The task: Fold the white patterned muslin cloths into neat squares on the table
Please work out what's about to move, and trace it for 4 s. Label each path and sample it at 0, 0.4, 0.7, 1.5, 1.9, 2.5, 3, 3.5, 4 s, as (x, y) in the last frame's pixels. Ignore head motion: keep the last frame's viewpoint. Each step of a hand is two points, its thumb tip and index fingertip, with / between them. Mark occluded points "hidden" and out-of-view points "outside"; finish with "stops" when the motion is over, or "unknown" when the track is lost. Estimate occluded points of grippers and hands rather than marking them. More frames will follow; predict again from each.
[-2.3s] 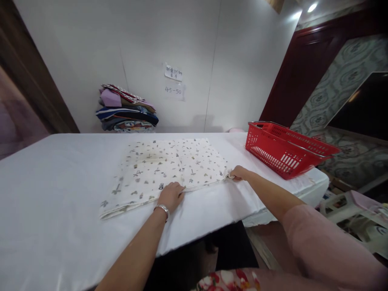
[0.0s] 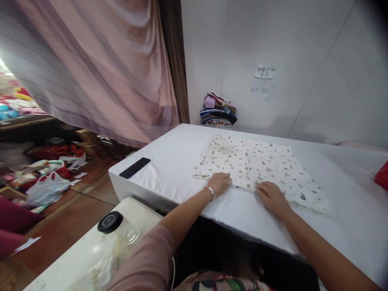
left hand: (230, 185)/(231, 183) (207, 177)/(209, 176) (207, 176)/(209, 176) (210, 176)/(210, 179) (216, 178)/(215, 180) (214, 178)/(215, 179) (213, 177)/(214, 179) (214, 181)/(214, 179) (211, 177)/(212, 179)
right hand: (259, 190)/(256, 189) (242, 187)/(238, 187) (228, 184)/(226, 184) (226, 179)/(224, 181) (225, 178)/(223, 181) (224, 182)/(221, 180) (224, 179)/(221, 180) (224, 179)/(222, 181) (222, 182)/(221, 180)

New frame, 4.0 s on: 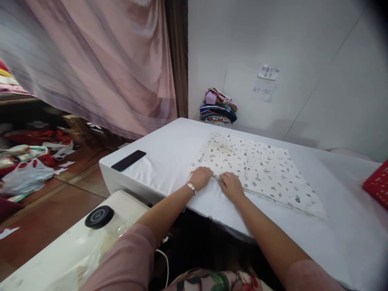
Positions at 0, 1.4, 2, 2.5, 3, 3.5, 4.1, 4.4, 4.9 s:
white patterned muslin cloth: (252, 165) (251, 165) (251, 165) (250, 166) (251, 166) (251, 166) (246, 162) (248, 161) (244, 162)
left hand: (210, 175)/(211, 177) (207, 176)/(210, 176) (192, 171)/(197, 171) (186, 172)/(191, 169) (184, 173)/(189, 170) (185, 171)/(189, 169) (184, 170)/(186, 170) (183, 170)/(185, 171) (188, 167)/(185, 171)
right hand: (220, 181)/(219, 179) (221, 179)/(218, 179) (224, 181)/(220, 181) (222, 184)/(214, 181) (221, 184)/(214, 181) (221, 185)/(214, 181) (220, 185)/(211, 182) (220, 185)/(212, 181) (239, 177)/(239, 170)

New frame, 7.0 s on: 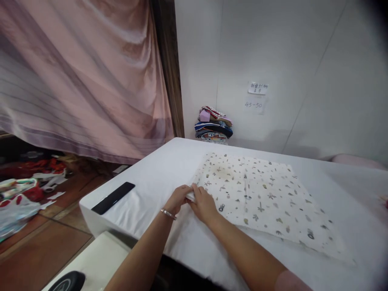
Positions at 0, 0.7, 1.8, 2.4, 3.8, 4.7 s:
white patterned muslin cloth: (255, 192) (261, 191) (281, 190) (285, 192) (287, 193) (283, 193)
left hand: (194, 187)/(191, 192) (206, 164)/(205, 166) (276, 216)/(274, 207) (270, 224)/(272, 219) (263, 225)/(263, 218) (261, 225)/(262, 214)
right hand: (191, 201)/(192, 185) (214, 188)/(216, 188) (322, 219)/(321, 227) (340, 234)/(345, 242) (349, 233)/(362, 247) (340, 246)/(353, 255)

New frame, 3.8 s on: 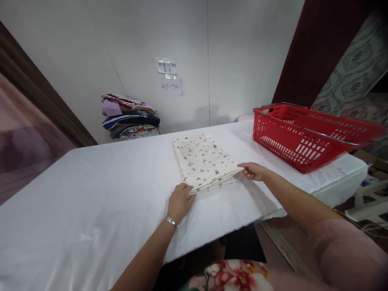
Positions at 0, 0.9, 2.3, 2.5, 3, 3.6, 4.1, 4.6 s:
white patterned muslin cloth: (204, 160) (202, 161) (185, 176) (180, 180) (169, 188) (171, 183) (169, 186) (168, 188)
left hand: (193, 194)/(193, 188) (192, 194)/(192, 186) (194, 210)/(200, 206) (173, 219)/(181, 216) (114, 231)/(118, 222) (156, 224)/(154, 215) (148, 231)/(151, 227) (148, 235)/(151, 225)
right hand: (237, 166)/(242, 171) (236, 176)/(241, 177) (218, 189)/(220, 191) (223, 184)/(224, 186) (222, 163)/(224, 166) (218, 163)/(221, 162) (223, 172)/(224, 169) (223, 173)/(225, 171)

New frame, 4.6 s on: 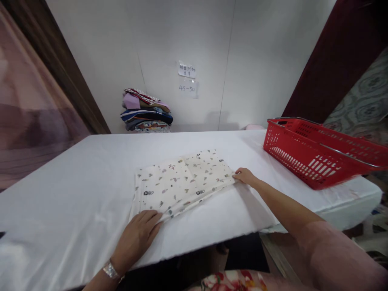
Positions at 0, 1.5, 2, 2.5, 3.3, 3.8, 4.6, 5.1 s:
white patterned muslin cloth: (182, 183) (189, 186) (186, 134) (195, 171) (193, 176) stops
left hand: (161, 225)/(163, 216) (136, 217)/(140, 211) (126, 108)/(129, 110) unknown
right hand: (233, 176)/(235, 175) (242, 180)/(241, 170) (232, 116)/(233, 111) (238, 176)/(238, 173) (224, 176)/(223, 170) (212, 159)/(213, 155) (192, 160)/(194, 154) (188, 166)/(189, 159)

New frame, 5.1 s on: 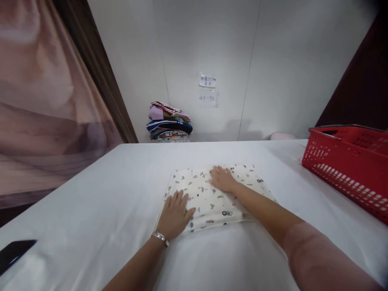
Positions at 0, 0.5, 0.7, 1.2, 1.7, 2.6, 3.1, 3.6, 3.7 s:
white patterned muslin cloth: (216, 196) (216, 196) (216, 196) (216, 196) (218, 202) stops
left hand: (193, 209)/(188, 195) (194, 209)/(188, 194) (195, 209)/(189, 195) (151, 212)/(155, 213) (164, 214)/(162, 220) (164, 222)/(158, 227) (164, 221)/(158, 219) (165, 218)/(159, 211) (170, 218)/(166, 209)
right hand: (209, 182)/(210, 172) (205, 201)/(206, 188) (208, 206)/(209, 192) (262, 200)/(259, 192) (262, 204)/(259, 195) (241, 224)/(235, 210) (222, 224)/(217, 217) (269, 219)/(264, 206) (276, 219)/(272, 205)

